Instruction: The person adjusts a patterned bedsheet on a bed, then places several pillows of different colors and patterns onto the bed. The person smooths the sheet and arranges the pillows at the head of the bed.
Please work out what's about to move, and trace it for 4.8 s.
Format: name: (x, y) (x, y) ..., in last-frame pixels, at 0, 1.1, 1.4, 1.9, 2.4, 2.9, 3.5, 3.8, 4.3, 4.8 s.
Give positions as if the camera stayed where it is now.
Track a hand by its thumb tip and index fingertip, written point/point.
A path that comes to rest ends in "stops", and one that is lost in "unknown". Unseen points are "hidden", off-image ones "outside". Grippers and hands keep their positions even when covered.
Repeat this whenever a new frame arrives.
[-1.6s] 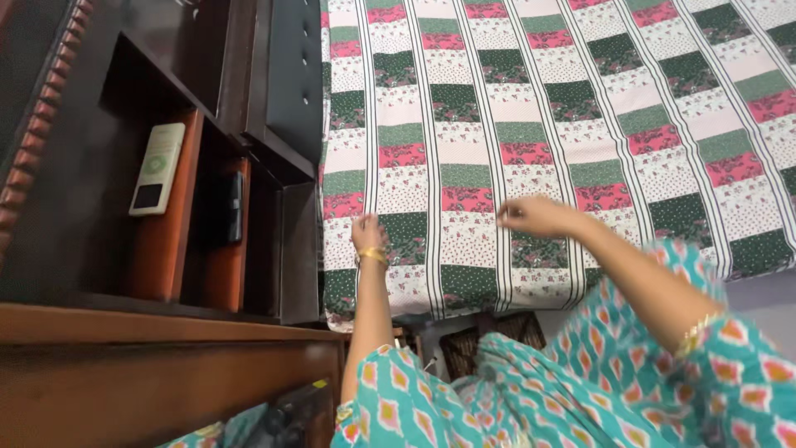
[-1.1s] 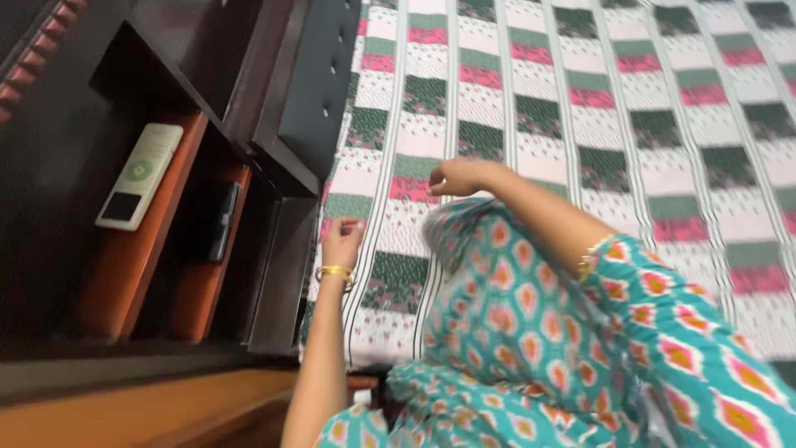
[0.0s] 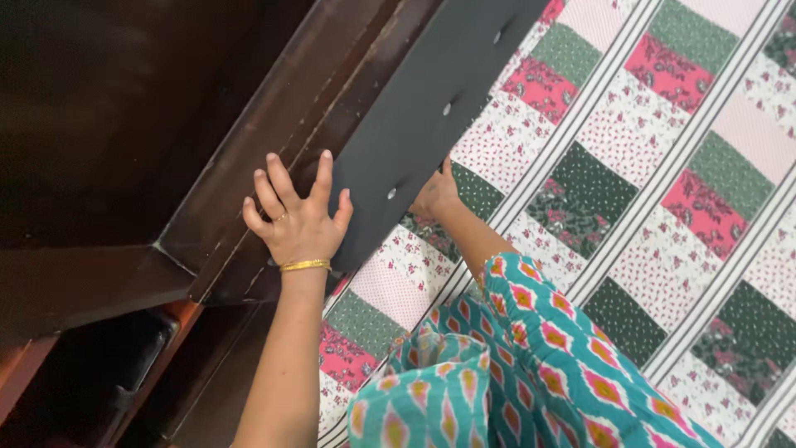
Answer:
pink, green and white patchwork bedsheet: (622, 212) (677, 228) (681, 238) (701, 283) (711, 268) (708, 261) (731, 280) (723, 291) (727, 301) (726, 302)
left hand: (339, 186)/(321, 152) (346, 228)/(326, 203) (335, 271)/(315, 244) (520, 297)/(523, 270) (548, 270)/(512, 251) (551, 307)/(507, 287) (581, 264)/(545, 225) (570, 298)/(558, 260) (586, 328)/(570, 290) (597, 321)/(580, 286)
right hand: (396, 202)/(399, 166) (400, 228)/(394, 203) (473, 277)/(466, 244) (515, 237)/(512, 206) (520, 255)/(508, 214) (519, 281)/(513, 270) (602, 274)/(585, 259) (608, 228)/(609, 218) (578, 170)/(576, 181) (597, 165)/(588, 175)

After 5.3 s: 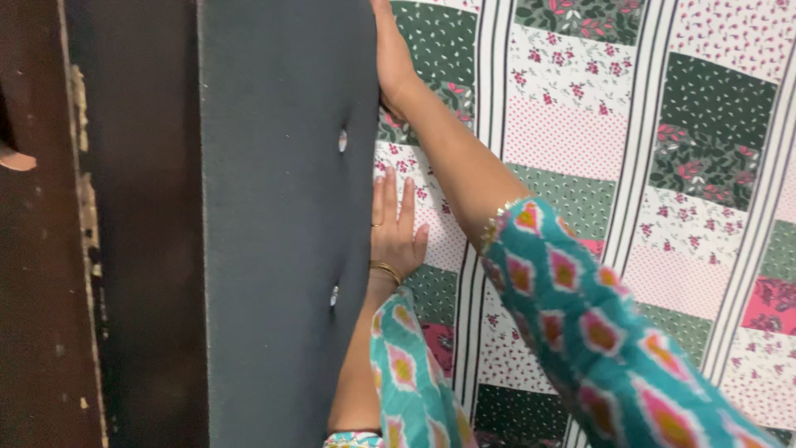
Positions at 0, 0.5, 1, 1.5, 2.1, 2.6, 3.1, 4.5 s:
pink, green and white patchwork bedsheet: (609, 174) (592, 143) (613, 166) (622, 162) (614, 134) (619, 91) (620, 81) outside
left hand: (424, 223)/(406, 181) (423, 223)/(376, 180) (421, 172)/(371, 142) (428, 177)/(389, 134) (424, 165)/(385, 123) (429, 152)/(386, 110) (427, 149)/(385, 107) (424, 231)/(369, 172)
right hand: outside (380, 143)/(360, 105) (370, 136)/(359, 101) (404, 76)/(397, 46) (387, 51)/(382, 32) outside outside (539, 96)/(556, 49)

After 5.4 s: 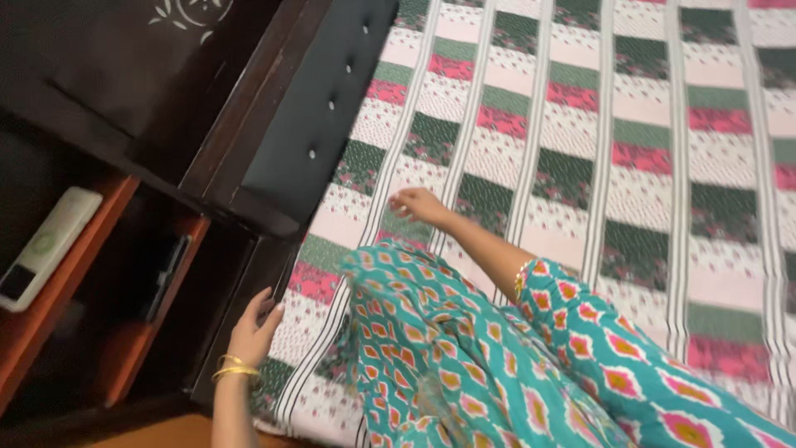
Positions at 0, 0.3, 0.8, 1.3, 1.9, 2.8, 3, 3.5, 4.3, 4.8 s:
pink, green and white patchwork bedsheet: (572, 162) (572, 162) (572, 162) (572, 162) (572, 162) (481, 265) (482, 269) (485, 267) (481, 267) (470, 268)
left hand: (281, 308)/(268, 289) (304, 303)/(300, 281) (396, 301)/(399, 288) outside/(469, 423) (455, 409)/(444, 405) (426, 366)/(425, 368) (428, 373)/(426, 376) (425, 373)/(431, 376) (412, 367)/(385, 369) (413, 363)/(398, 363)
right hand: (399, 194)/(391, 199) (427, 199)/(421, 203) (504, 299)/(508, 301) (514, 355)/(509, 324) (501, 378)/(496, 370) (539, 370)/(523, 367) (545, 373)/(533, 362) (534, 366)/(528, 388) (513, 377)/(527, 385) (450, 368)/(447, 358)

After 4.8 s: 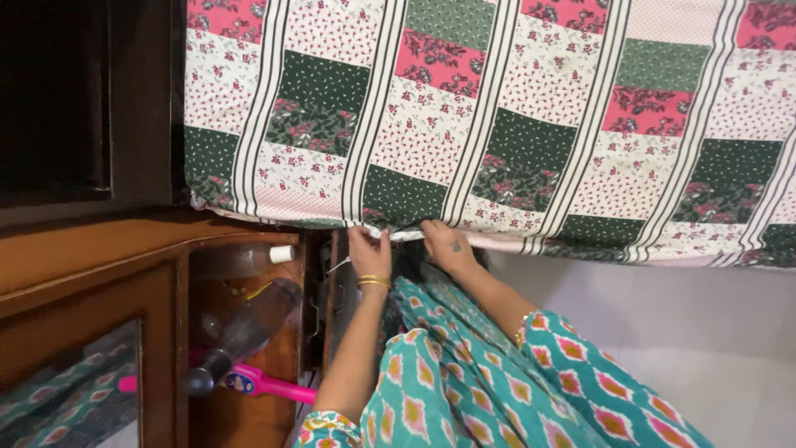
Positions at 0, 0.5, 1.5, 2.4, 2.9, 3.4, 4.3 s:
pink, green and white patchwork bedsheet: (485, 124) (488, 115) (497, 111) (451, 114) (429, 109) (414, 113) (415, 101)
left hand: (384, 233)/(365, 232) (392, 251)/(384, 213) (366, 257)/(354, 220) (342, 228)/(347, 207) (305, 223)/(292, 202) (292, 216)/(289, 205) (259, 207)/(246, 198)
right hand: (427, 238)/(424, 227) (408, 260)/(422, 219) (397, 256)/(399, 212) (350, 249)/(336, 213) (340, 247)/(341, 209) (325, 252)/(314, 216) (302, 252)/(313, 210)

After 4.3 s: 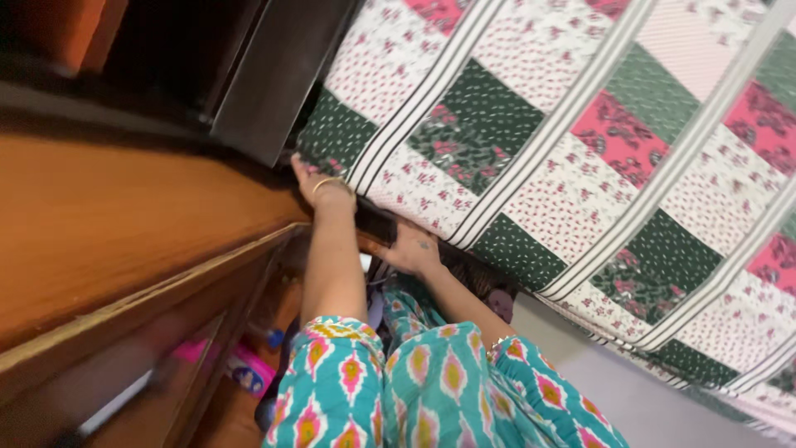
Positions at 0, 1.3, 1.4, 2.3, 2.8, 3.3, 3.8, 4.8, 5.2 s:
pink, green and white patchwork bedsheet: (585, 156) (667, 236) (665, 251) (644, 271) (635, 270) (644, 261) (642, 247) (613, 219) (661, 242)
left hand: (338, 186)/(325, 172) (595, 380)/(598, 354) (606, 385)/(613, 361) (577, 366)/(582, 364) (573, 325)/(579, 314) (561, 350)/(574, 310) (555, 334)/(557, 309) (516, 317)/(503, 299) (569, 353)/(572, 336)
right hand: (376, 248)/(397, 210) (648, 383)/(649, 372) (643, 383)/(647, 371) (612, 401)/(617, 390) (652, 375)/(660, 368) (618, 379)/(651, 358) (614, 371)/(637, 355) (554, 356)/(568, 330) (605, 367)/(616, 349)

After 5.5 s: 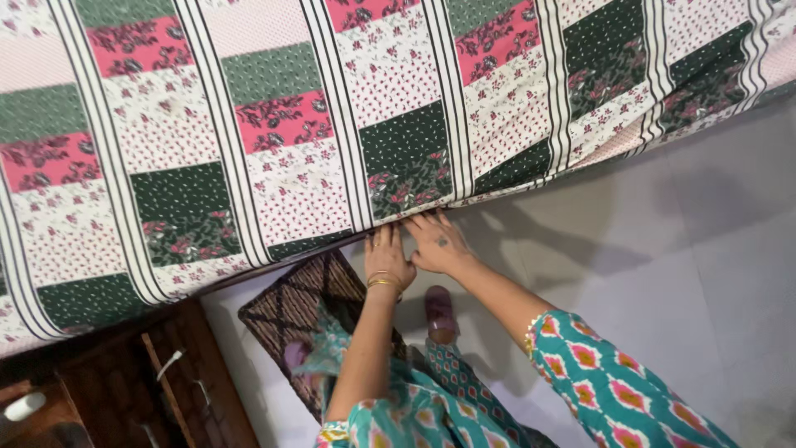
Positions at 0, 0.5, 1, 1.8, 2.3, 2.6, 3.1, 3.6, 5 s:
pink, green and white patchwork bedsheet: (336, 124) (322, 76) (400, 37) (465, 71) (453, 80) (456, 88) (441, 103) (448, 82) outside
left hand: (414, 256)/(394, 220) (406, 252)/(396, 224) (413, 248)/(396, 233) (547, 208)/(547, 188) (530, 219)/(532, 207) (512, 227)/(502, 193) (513, 232)/(492, 214) (524, 238)/(517, 204) (640, 173)/(636, 144)
right hand: (414, 257)/(406, 215) (413, 255)/(406, 224) (546, 202)/(551, 182) (610, 180)/(607, 173) (579, 185)/(583, 182) (591, 179)/(588, 175) (553, 220)/(554, 191) (543, 228)/(536, 189) (687, 170)/(688, 151)

